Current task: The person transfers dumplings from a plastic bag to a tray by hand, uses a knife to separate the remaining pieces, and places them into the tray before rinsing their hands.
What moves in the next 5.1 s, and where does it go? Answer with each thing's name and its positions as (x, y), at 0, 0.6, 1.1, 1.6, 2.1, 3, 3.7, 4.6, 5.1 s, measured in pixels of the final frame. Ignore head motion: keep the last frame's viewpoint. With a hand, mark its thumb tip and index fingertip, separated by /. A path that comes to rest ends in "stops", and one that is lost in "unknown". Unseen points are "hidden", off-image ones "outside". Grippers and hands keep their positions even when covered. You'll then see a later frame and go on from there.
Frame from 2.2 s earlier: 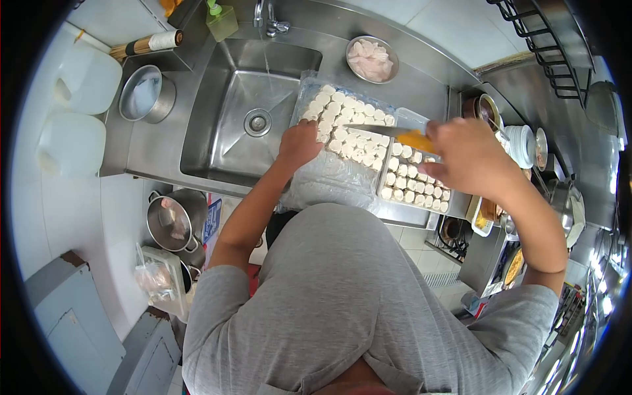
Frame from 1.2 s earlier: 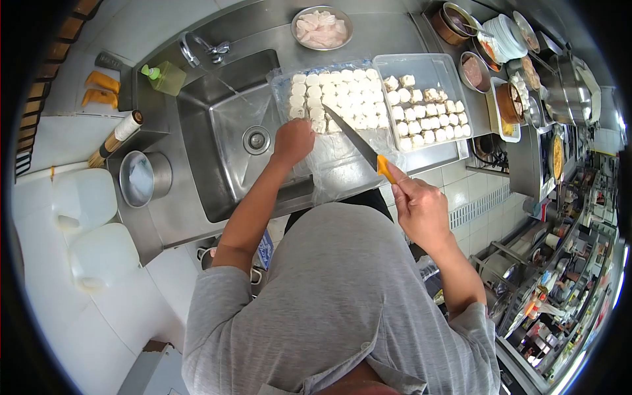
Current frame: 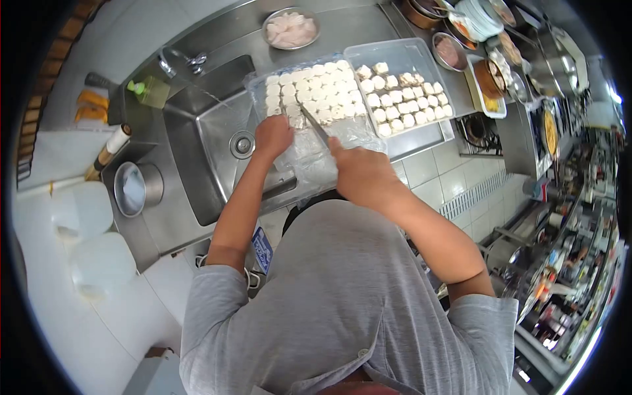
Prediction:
kitchen knife with yellow handle: (321, 132) (352, 90) (364, 86) (321, 93) (309, 96) (343, 126) (349, 142) (336, 137) (325, 108)
left hand: (289, 129)/(283, 129) (287, 95)/(280, 75) (287, 87)/(281, 76) (276, 92)/(274, 82) (275, 91)/(273, 81) (295, 104)/(294, 91) (304, 126)/(302, 118) (304, 124)/(302, 118) (290, 91)/(290, 70)
right hand: (349, 167)/(337, 140) (395, 106)/(379, 90) (406, 102)/(393, 88) (362, 111)/(347, 95) (348, 114)/(335, 98) (388, 161)/(377, 137) (388, 181)/(378, 155) (368, 191)/(356, 150) (353, 136)/(352, 140)

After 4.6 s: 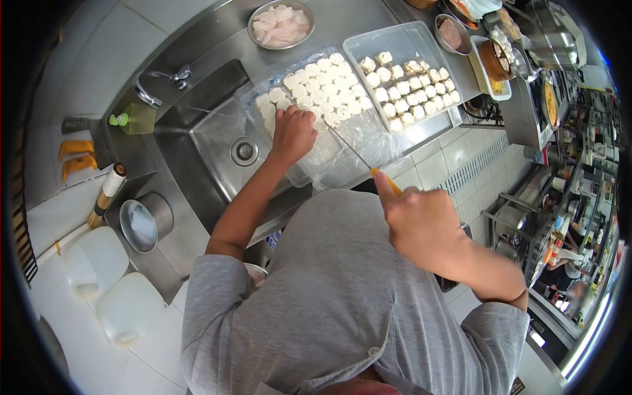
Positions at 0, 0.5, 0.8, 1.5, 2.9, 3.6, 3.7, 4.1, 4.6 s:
kitchen knife with yellow handle: (363, 161) (354, 137) (356, 139) (375, 146) (372, 137) (360, 125) (358, 125) (351, 127) (332, 102)
left hand: (313, 131)/(311, 126) (292, 96)/(288, 72) stops
right hand: (403, 217)/(387, 174) (389, 170)/(386, 169) (386, 174)/(379, 168) (419, 181)/(406, 155) (413, 159)/(399, 140) (405, 153)/(392, 130) (405, 154)/(391, 130) (399, 165)/(384, 135) (367, 116)/(362, 112)

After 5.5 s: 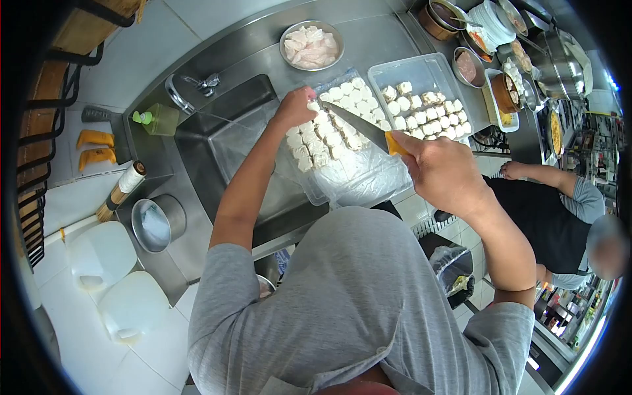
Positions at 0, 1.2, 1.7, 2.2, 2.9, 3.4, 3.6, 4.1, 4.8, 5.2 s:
kitchen knife with yellow handle: (373, 133) (413, 179) (399, 159) (401, 167) (415, 175) (408, 170) (406, 169) (389, 146) (405, 152) (401, 151)
left hand: (315, 112)/(313, 95) (344, 141)/(337, 111) (345, 141)/(338, 111) (344, 139)/(339, 111) (334, 115)/(324, 84) (335, 119)/(326, 90) (334, 120)/(326, 91) unknown
right hand: (412, 160)/(402, 139) (447, 216)/(437, 190) (431, 193)/(415, 171) (430, 200)/(417, 178) (445, 209)/(435, 185) (436, 205)/(429, 181) (439, 208)/(429, 181) (414, 179)/(410, 177) (438, 182)/(426, 160) (437, 186)/(425, 162)

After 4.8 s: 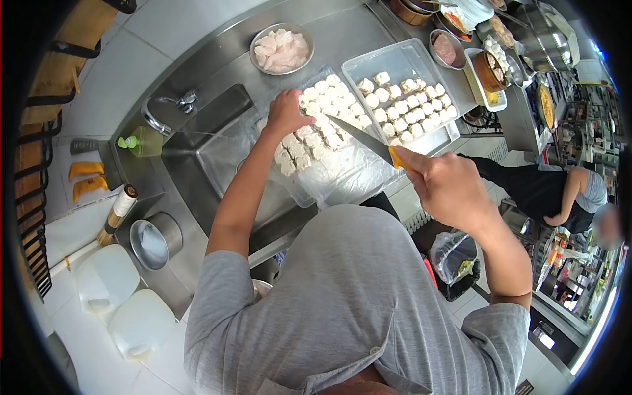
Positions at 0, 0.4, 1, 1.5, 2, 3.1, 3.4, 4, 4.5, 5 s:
kitchen knife with yellow handle: (377, 147) (374, 146) (366, 142) (361, 131) (372, 130) (350, 122) (332, 117) (405, 139) (414, 174) (408, 173)
left hand: (313, 121)/(300, 95) (312, 121)/(300, 94) (312, 121)/(300, 95) (312, 121)/(299, 95) (310, 122)/(299, 95) (310, 122)/(298, 97) (310, 122)/(296, 97) (315, 103)/(305, 82) (320, 113)/(308, 88) (320, 113)/(312, 88)
right hand: (416, 174)/(401, 153) (416, 179)/(401, 155) (410, 176)/(395, 158) (395, 142)/(382, 132) (412, 158)/(399, 136) (391, 149)/(376, 130) (357, 138)/(352, 132) (445, 180)/(438, 149) (446, 211)/(439, 189) (444, 211)/(434, 187)

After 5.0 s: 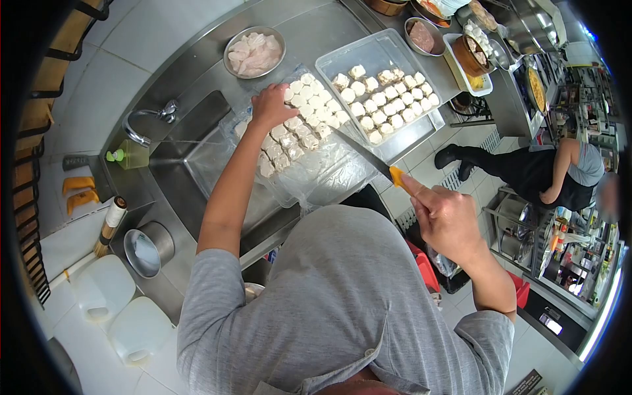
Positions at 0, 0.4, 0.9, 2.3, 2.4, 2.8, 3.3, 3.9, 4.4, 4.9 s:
kitchen knife with yellow handle: (378, 164) (375, 159) (369, 152) (365, 146) (363, 146) (348, 144) (347, 137) (364, 137) (344, 115) (335, 110)
right hand: (421, 202)/(407, 177) (419, 199)/(403, 171) (411, 187)/(396, 164) (405, 180)/(396, 157) (404, 180)/(394, 156) (381, 191)/(368, 157) (374, 153)/(367, 149) (406, 170)/(393, 146) (386, 141)/(371, 119) (380, 134)/(361, 115)

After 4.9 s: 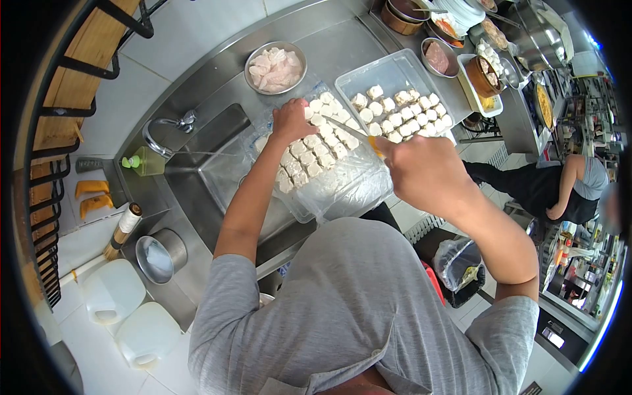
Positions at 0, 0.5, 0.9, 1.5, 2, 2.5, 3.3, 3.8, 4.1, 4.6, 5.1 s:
kitchen knife with yellow handle: (361, 137) (345, 125) (367, 133) (412, 161) (407, 172) (402, 165) (407, 168) (399, 161) (395, 159) (383, 149) (390, 148)
left hand: (315, 130)/(305, 106) (313, 130)/(306, 106) (314, 129)/(302, 107) (332, 119)/(321, 94) (327, 121)/(315, 99) stops
right hand: (403, 163)/(385, 143) (372, 130)/(367, 124) (408, 143)/(394, 131) (447, 189)/(438, 169) (440, 203)/(432, 183) (434, 192)/(425, 180) (441, 201)/(434, 178) (432, 194)/(424, 170) (431, 190)/(422, 168) (415, 167)/(401, 148) (426, 178)/(417, 156)

